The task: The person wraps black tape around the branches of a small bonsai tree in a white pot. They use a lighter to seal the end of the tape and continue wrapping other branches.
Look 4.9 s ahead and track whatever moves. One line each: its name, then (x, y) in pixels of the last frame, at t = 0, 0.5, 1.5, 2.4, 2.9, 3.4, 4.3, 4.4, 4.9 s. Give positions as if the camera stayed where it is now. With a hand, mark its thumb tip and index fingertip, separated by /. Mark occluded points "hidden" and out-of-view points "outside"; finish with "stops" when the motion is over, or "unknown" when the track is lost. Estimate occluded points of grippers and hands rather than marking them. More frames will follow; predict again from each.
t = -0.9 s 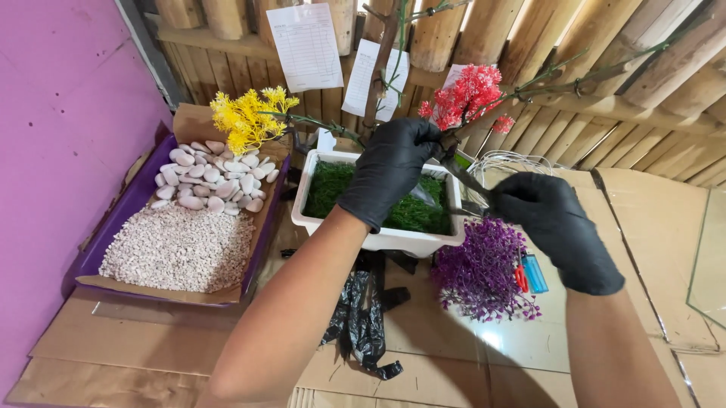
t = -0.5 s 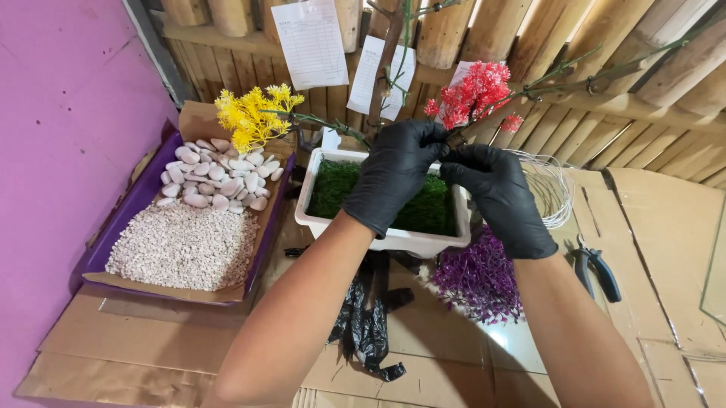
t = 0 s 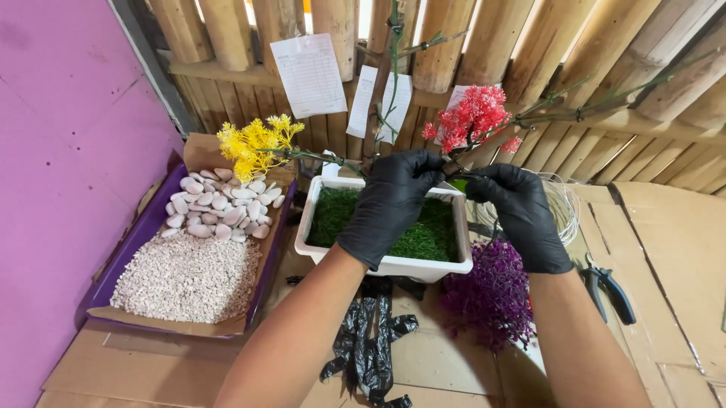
black plastic tape strip: (458, 176) (449, 175) (431, 138) (432, 181) (436, 187) (439, 193) (439, 202) (444, 201) (462, 194)
left hand: (447, 166)/(454, 158) (442, 165)/(449, 156) (432, 150)/(434, 147) (444, 186)/(433, 181) (447, 199)/(437, 194) (419, 193)/(428, 163) (437, 186)/(441, 148) (443, 172)/(439, 137) (449, 166)/(449, 148)
right hand: (470, 183)/(469, 177) (467, 176)/(464, 173) (429, 124)/(432, 109) (472, 228)/(458, 220) (429, 178)/(431, 184) (446, 206)/(445, 205) (439, 223)/(435, 220) (435, 224)/(439, 219) (475, 220)/(478, 207)

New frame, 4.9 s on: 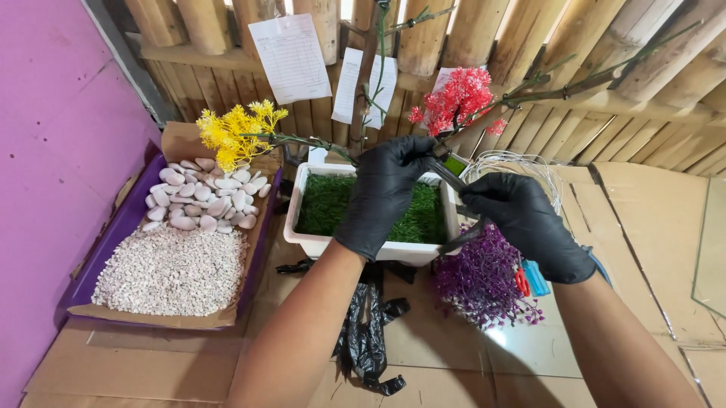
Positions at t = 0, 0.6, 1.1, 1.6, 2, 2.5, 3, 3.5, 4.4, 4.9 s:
black plastic tape strip: (450, 178) (446, 155) (452, 155) (484, 185) (454, 162) (446, 154) (440, 149) (437, 149) (417, 127) (423, 155)
left hand: (437, 150)/(437, 132) (438, 156)/(434, 137) (437, 158)/(439, 142) (440, 159)/(438, 147) (441, 153)/(434, 141) (437, 155)/(439, 135) (437, 158)/(438, 138) (427, 157)/(432, 141) (408, 133)/(414, 130) (416, 151)/(417, 146)
right hand: (464, 204)/(466, 191) (457, 166)/(478, 123) (461, 169)/(516, 117) (536, 153)/(550, 136) (437, 172)/(444, 154) (447, 147)/(453, 135) (440, 138)/(441, 125) (465, 116)/(428, 123) (424, 108)/(425, 91) (585, 211)/(586, 205)

